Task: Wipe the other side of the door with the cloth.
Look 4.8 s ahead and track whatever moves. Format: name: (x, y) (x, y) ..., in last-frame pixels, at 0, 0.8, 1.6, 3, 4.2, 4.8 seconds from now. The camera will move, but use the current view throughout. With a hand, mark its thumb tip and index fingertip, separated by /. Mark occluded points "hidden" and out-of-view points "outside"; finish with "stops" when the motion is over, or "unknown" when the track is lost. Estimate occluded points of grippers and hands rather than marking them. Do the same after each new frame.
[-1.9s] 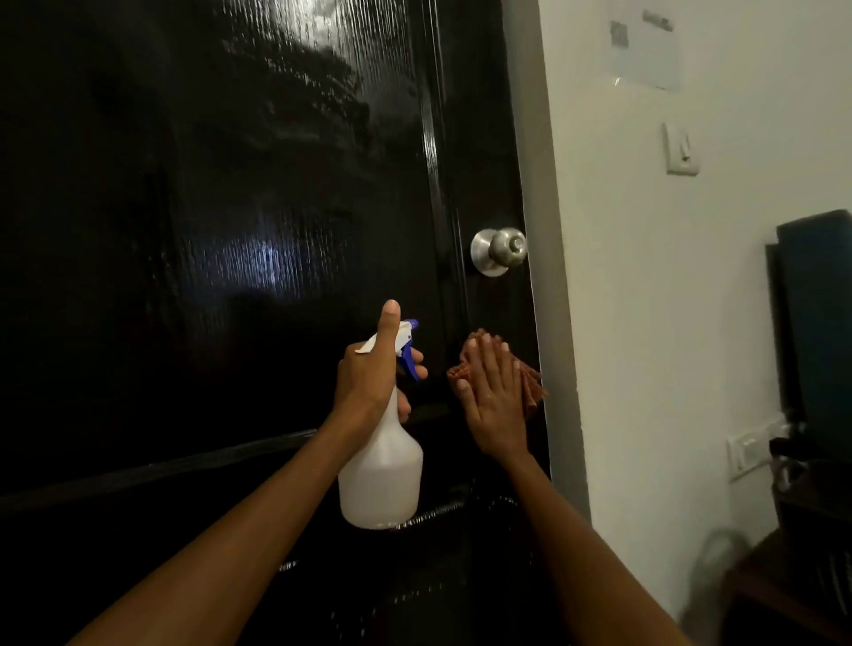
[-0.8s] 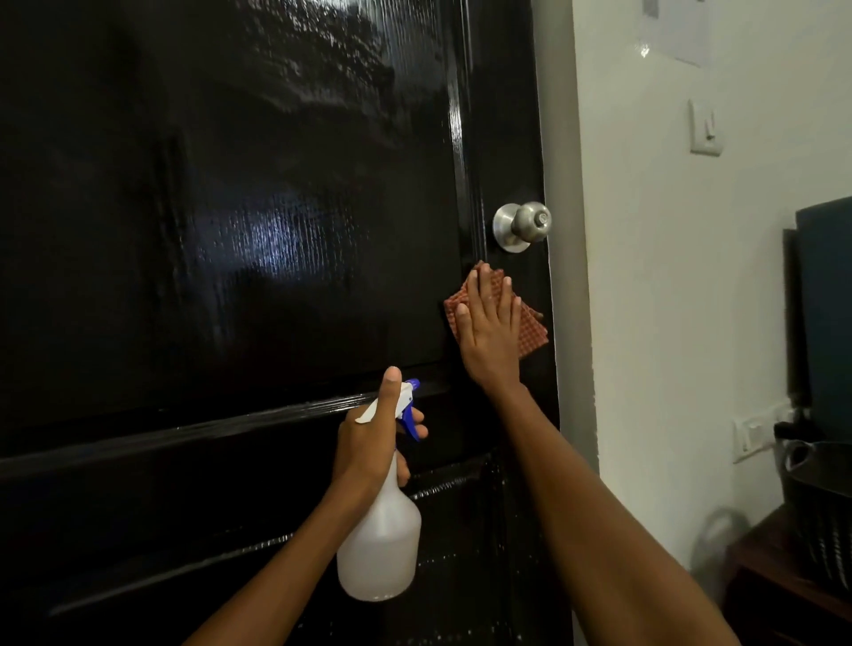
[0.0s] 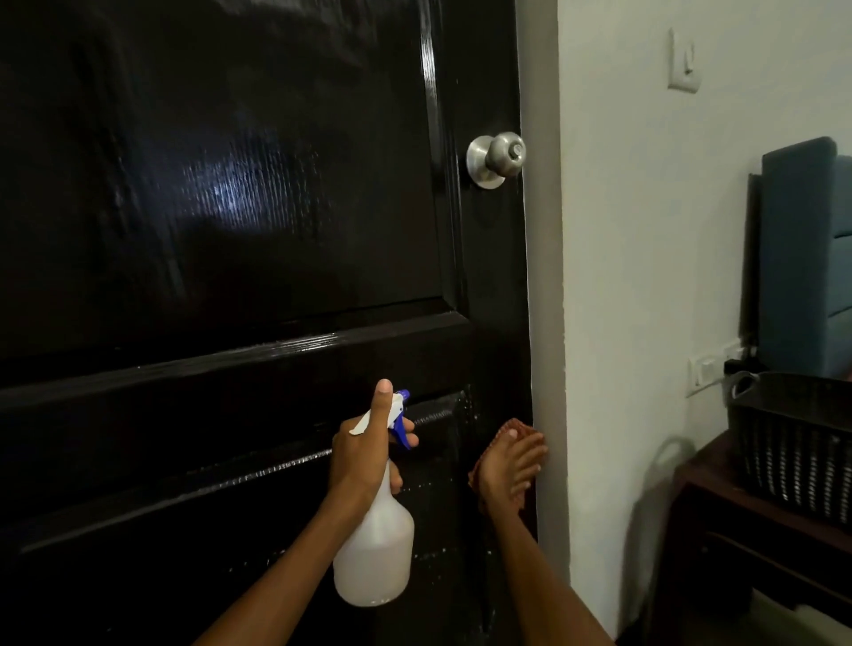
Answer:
white spray bottle with blue trigger: (375, 525) (382, 550) (343, 562) (309, 624) outside outside
red checked cloth: (509, 461) (499, 473) (478, 435) (479, 483) (255, 533) (445, 542)
left hand: (380, 385)/(409, 429) (393, 408)/(414, 462) (345, 424)/(367, 469) (299, 474)/(333, 512) outside outside
right hand: (506, 426)/(534, 429) (493, 448)/(520, 434) (456, 413)/(488, 394) (457, 447)/(495, 442) (200, 583)/(215, 522) (423, 518)/(454, 503)

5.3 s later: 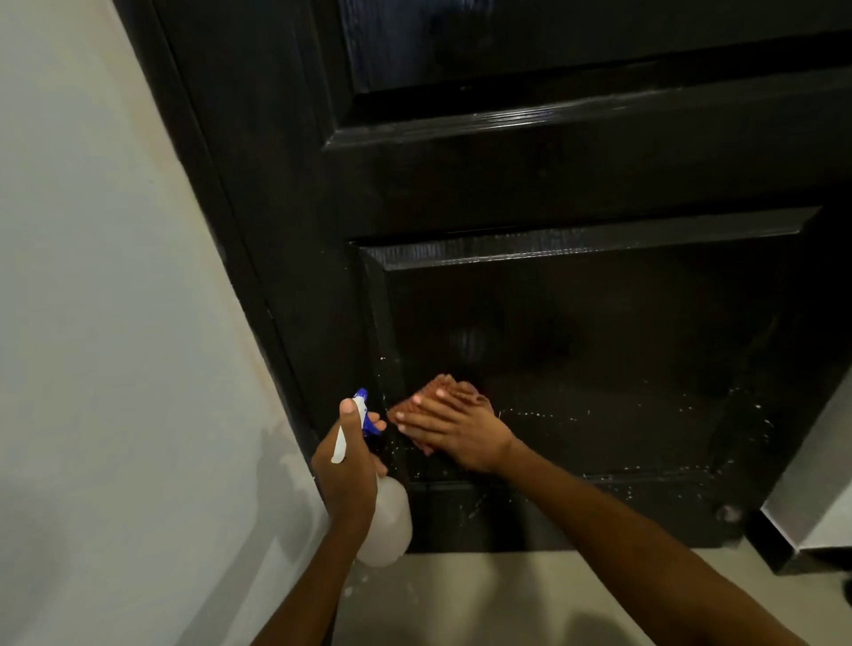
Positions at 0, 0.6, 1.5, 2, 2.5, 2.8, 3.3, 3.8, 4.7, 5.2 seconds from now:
white spray bottle with blue trigger: (382, 495) (322, 458) (282, 496) (269, 448) (288, 504) (309, 553) (328, 568) (354, 562) (355, 501) (337, 475)
red checked cloth: (438, 412) (326, 258) (344, 250) (352, 316) (289, 256) (334, 411) (366, 397) (399, 399) (408, 380) (397, 309)
left hand: (344, 408)/(372, 424) (258, 369)/(304, 383) (216, 391)/(270, 409) (190, 348)/(253, 369) (222, 419)/(265, 425) (255, 463)/(291, 472) (288, 489)/(315, 494) (313, 473)/(345, 485) (307, 405)/(344, 417) (285, 370)/(323, 382)
right hand: (446, 446)/(408, 416) (314, 295)/(281, 245) (318, 283)/(302, 231) (337, 350)/(312, 308) (263, 298)/(246, 246) (341, 435)/(297, 412) (357, 414)/(331, 380) (379, 419)/(383, 376) (387, 403)/(382, 357) (373, 336)/(374, 286)

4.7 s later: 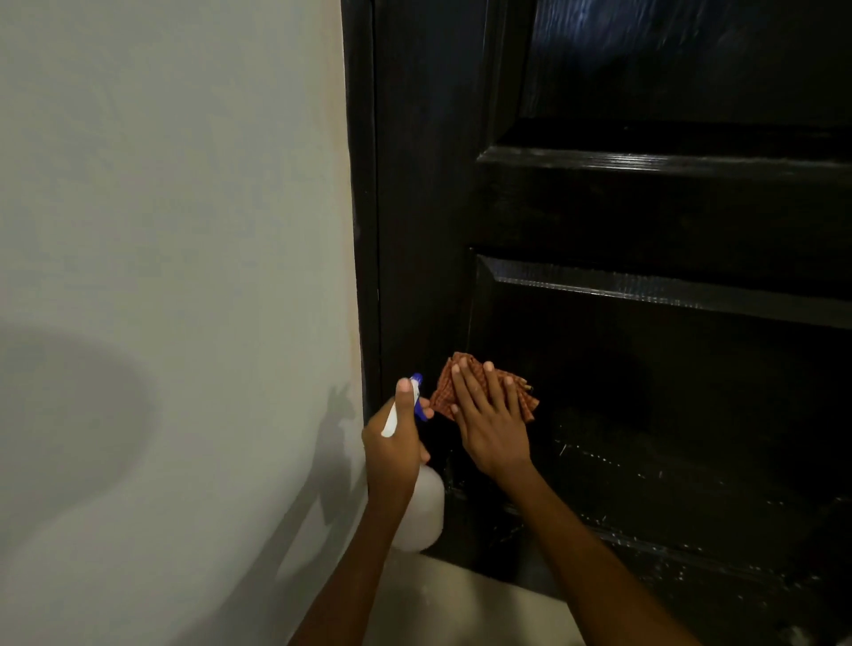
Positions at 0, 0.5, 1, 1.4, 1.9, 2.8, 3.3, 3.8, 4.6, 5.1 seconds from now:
white spray bottle with blue trigger: (421, 485) (412, 456) (406, 486) (401, 525) (459, 531) (478, 541) (459, 537) (437, 541) (405, 549) (400, 561)
red checked cloth: (483, 389) (494, 320) (492, 453) (490, 451) (639, 440) (631, 463) (540, 475) (541, 457) (483, 459) (482, 488)
left hand: (400, 385)/(424, 406) (393, 349)/(415, 369) (399, 377)/(418, 404) (393, 429)/(412, 451) (461, 438)/(473, 458) (476, 448)/(495, 482) (455, 445)/(477, 473) (434, 449)/(451, 470) (407, 445)/(422, 477) (396, 459)/(415, 483)
right hand: (457, 405)/(464, 361) (464, 339)/(478, 293) (497, 474)/(456, 441) (484, 471)/(466, 432) (613, 428)/(664, 411) (594, 452)/(645, 434) (505, 496)/(514, 452) (530, 468)/(522, 430) (480, 496)/(461, 445) (482, 511)/(458, 470)

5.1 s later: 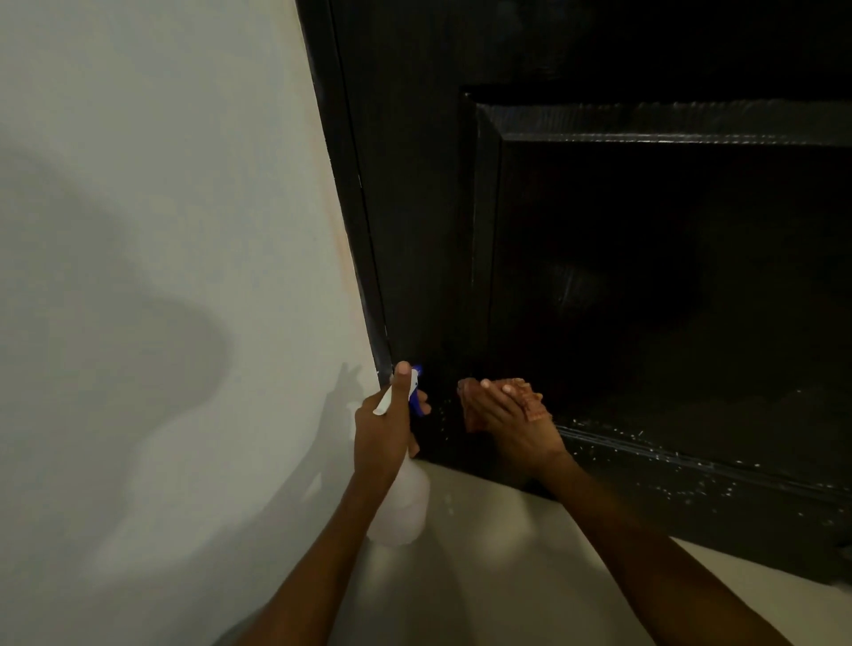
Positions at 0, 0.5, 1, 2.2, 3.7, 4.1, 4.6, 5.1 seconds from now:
white spray bottle with blue trigger: (403, 477) (378, 491) (374, 488) (419, 554) (439, 537) (437, 527) (449, 538) (543, 553)
red checked cloth: (502, 404) (454, 362) (454, 439) (545, 480) (534, 431) (507, 419) (548, 433) (723, 468)
left hand: (396, 373)/(420, 398) (356, 400)/(384, 422) (376, 452)/(392, 465) (404, 473)/(425, 487) (433, 434)/(451, 459) (425, 430)/(442, 449) (444, 433)/(460, 455) (562, 444)/(574, 480)
right hand: (503, 426)/(475, 386) (452, 391)/(431, 351) (461, 461)/(426, 439) (555, 497)/(518, 480) (537, 455)/(505, 420) (507, 443)/(476, 408) (543, 455)/(517, 422) (697, 475)/(730, 444)

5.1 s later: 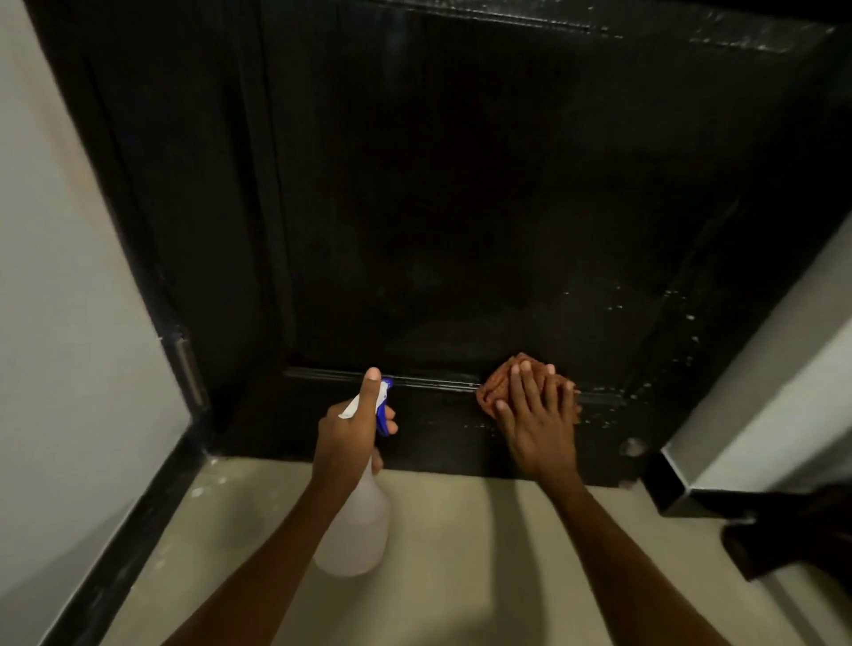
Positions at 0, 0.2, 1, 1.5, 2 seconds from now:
white spray bottle with blue trigger: (359, 499) (382, 478) (331, 412) (397, 381) (369, 411)
red checked cloth: (527, 388) (542, 385) (540, 350) (550, 275) (574, 365)
left hand: (375, 374)/(393, 417) (403, 351)/(418, 400) (369, 281)/(384, 340) (431, 244)/(449, 306) (426, 284)/(435, 342)
right hand: (509, 399)/(531, 366) (526, 374)/(569, 369) (518, 351)/(543, 318) (509, 286)/(537, 239) (563, 340)/(596, 354)

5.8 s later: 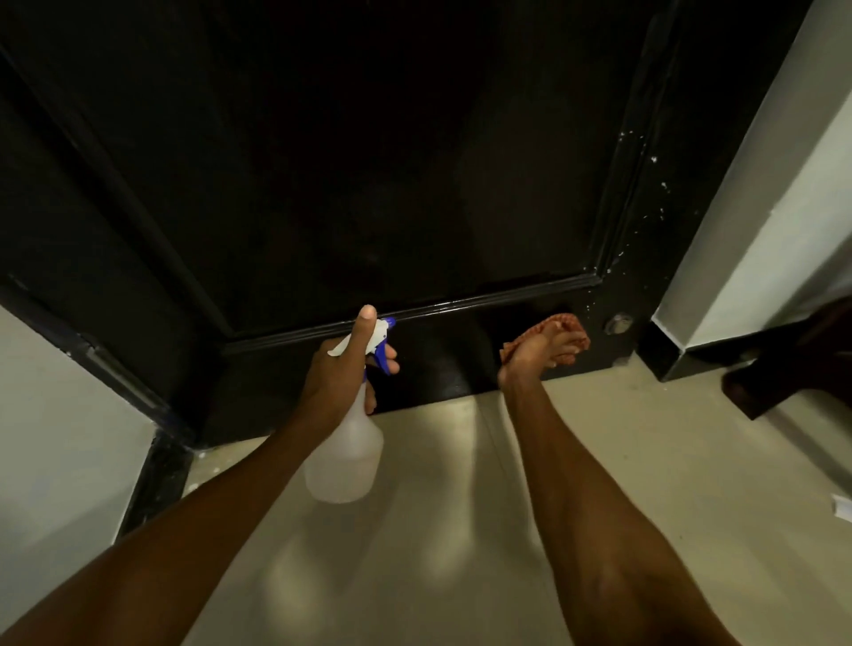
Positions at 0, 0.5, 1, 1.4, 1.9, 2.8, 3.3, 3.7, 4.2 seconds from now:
white spray bottle with blue trigger: (349, 433) (284, 449) (370, 400) (508, 354) (525, 257) (502, 234) (523, 201) (571, 64) (573, 189)
red checked cloth: hidden (380, 374) (529, 336) (613, 277) (683, 129) (637, 106) (610, 174) outside (678, 209)
left hand: (363, 313)/(389, 360) (286, 316)/(328, 360) (411, 261)/(434, 316) (550, 224)/(561, 288) (562, 87)/(579, 172) (545, 15)/(567, 133) outside/(594, 85) outside outside/(651, 86)

